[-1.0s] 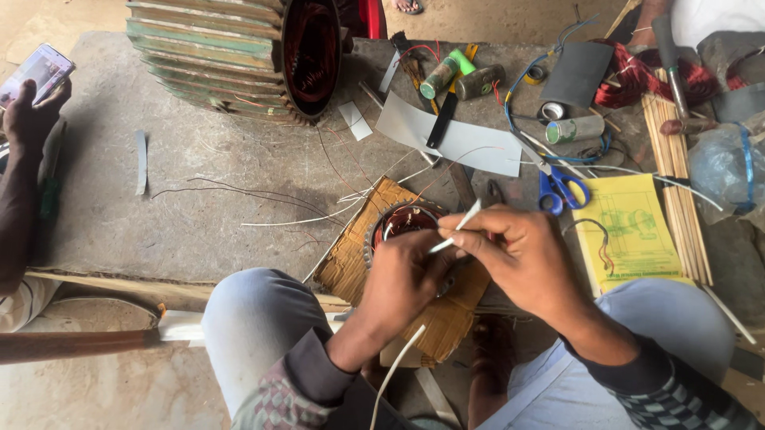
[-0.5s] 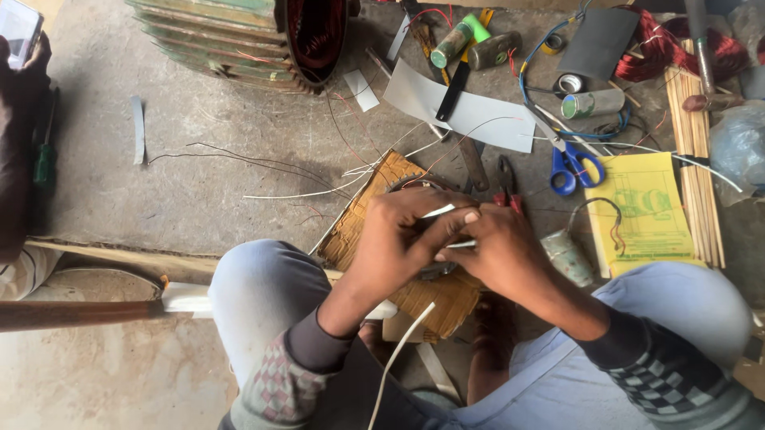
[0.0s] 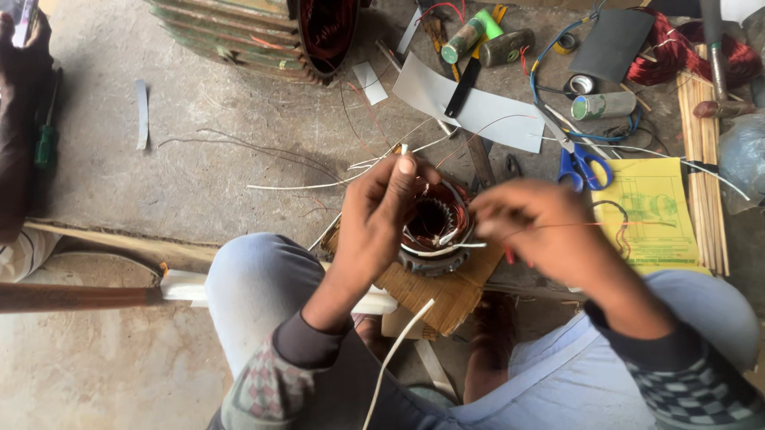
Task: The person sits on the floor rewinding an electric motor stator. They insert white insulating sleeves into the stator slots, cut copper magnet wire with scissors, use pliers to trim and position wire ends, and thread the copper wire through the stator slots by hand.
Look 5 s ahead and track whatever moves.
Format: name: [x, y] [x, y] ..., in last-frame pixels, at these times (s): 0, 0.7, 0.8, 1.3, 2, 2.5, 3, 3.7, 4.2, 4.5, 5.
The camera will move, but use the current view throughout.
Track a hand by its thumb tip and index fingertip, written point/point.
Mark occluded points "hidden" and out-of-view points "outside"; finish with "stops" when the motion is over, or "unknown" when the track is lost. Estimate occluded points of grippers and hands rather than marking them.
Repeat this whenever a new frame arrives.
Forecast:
short white insulating sleeve: [403, 155] [418, 135] [425, 150] [480, 133] [587, 57] [584, 49] [580, 55] [528, 79] [509, 84] [477, 92] [429, 142]
left hand: [416, 167]/[440, 180] [414, 143]/[446, 142] [408, 147]/[437, 133] [426, 173]/[427, 156] [474, 98]/[475, 89] [473, 109]/[479, 88] [475, 112]/[481, 92] [470, 118]/[465, 114] [456, 135]/[448, 131] [438, 151]/[434, 143] [394, 151]/[398, 134]
right hand: [479, 226]/[474, 210] [418, 195]/[409, 174] [420, 182]/[413, 176] [473, 166]/[473, 164] [524, 69]/[507, 61] [535, 62]/[511, 67] [523, 72]/[509, 72] [475, 97]/[475, 92] [461, 100]/[476, 112] [442, 119]/[455, 127] [420, 173]/[425, 160]

